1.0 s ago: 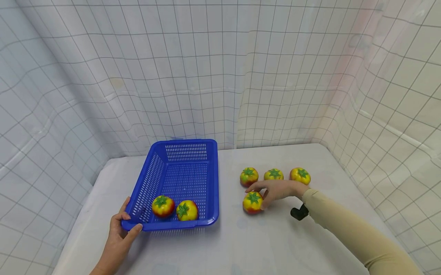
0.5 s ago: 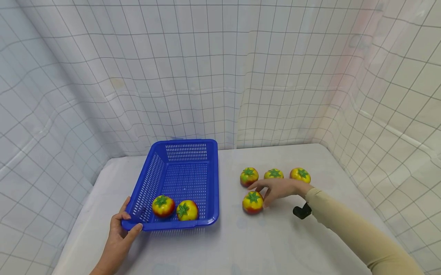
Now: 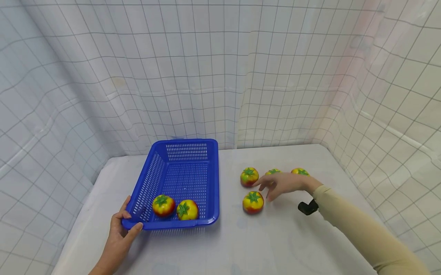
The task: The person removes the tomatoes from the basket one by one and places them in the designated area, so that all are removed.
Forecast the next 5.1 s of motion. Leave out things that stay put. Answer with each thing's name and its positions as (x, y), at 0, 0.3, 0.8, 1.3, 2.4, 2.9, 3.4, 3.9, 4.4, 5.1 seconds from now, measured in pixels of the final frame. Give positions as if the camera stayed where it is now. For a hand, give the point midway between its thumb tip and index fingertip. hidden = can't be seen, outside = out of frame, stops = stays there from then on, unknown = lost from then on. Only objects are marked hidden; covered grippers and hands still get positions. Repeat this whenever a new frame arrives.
right hand: (254, 193) (254, 186) (243, 179) (228, 173) (186, 180) (171, 185) (161, 193) (156, 199) (154, 202) (156, 203)

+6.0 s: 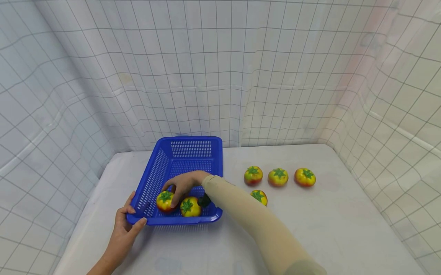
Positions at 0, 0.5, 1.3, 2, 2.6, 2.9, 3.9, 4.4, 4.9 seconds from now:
red-yellow tomato: (167, 201) (167, 201) (172, 186) (182, 175) (192, 167) (199, 166) (230, 169) (241, 172) (257, 176)
right hand: (160, 200) (160, 200) (165, 185) (174, 174) (185, 166) (193, 164) (223, 166) (236, 170) (251, 173)

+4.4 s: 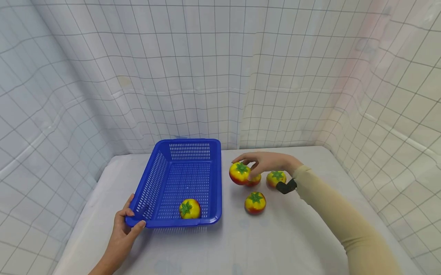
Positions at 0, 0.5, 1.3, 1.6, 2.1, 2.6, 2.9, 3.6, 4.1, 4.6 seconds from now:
red-yellow tomato: (240, 173) (255, 177) (276, 185) (279, 188) (283, 195) (285, 200) (286, 202) stops
right hand: (235, 171) (249, 174) (270, 183) (274, 185) (278, 192) (280, 198) stops

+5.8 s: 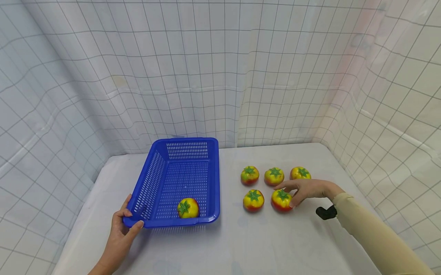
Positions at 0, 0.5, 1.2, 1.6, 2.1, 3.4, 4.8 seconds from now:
right hand: (276, 197) (277, 197) (285, 190) (282, 180) (262, 178) (206, 172) (182, 199)

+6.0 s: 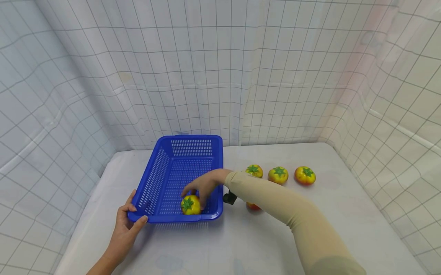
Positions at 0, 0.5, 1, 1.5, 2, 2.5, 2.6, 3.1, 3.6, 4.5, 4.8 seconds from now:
red-yellow tomato: (192, 205) (192, 205) (192, 205) (192, 205) (191, 205) (191, 205) (191, 205) (190, 196) (193, 183) (237, 168) (253, 167)
right hand: (185, 202) (184, 200) (181, 202) (182, 202) (182, 204) (183, 204) (183, 204) (183, 195) (186, 181) (231, 165) (246, 164)

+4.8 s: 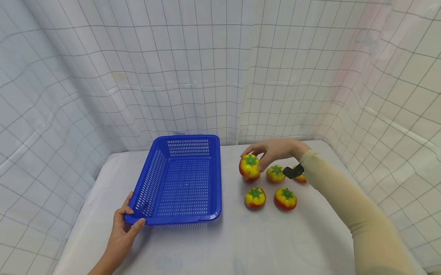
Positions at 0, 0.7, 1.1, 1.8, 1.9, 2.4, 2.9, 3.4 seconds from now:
red-yellow tomato: (250, 166) (282, 175) (294, 179) (311, 191) (312, 192) stops
right hand: (244, 164) (277, 172) (288, 177) (306, 188) (306, 189) stops

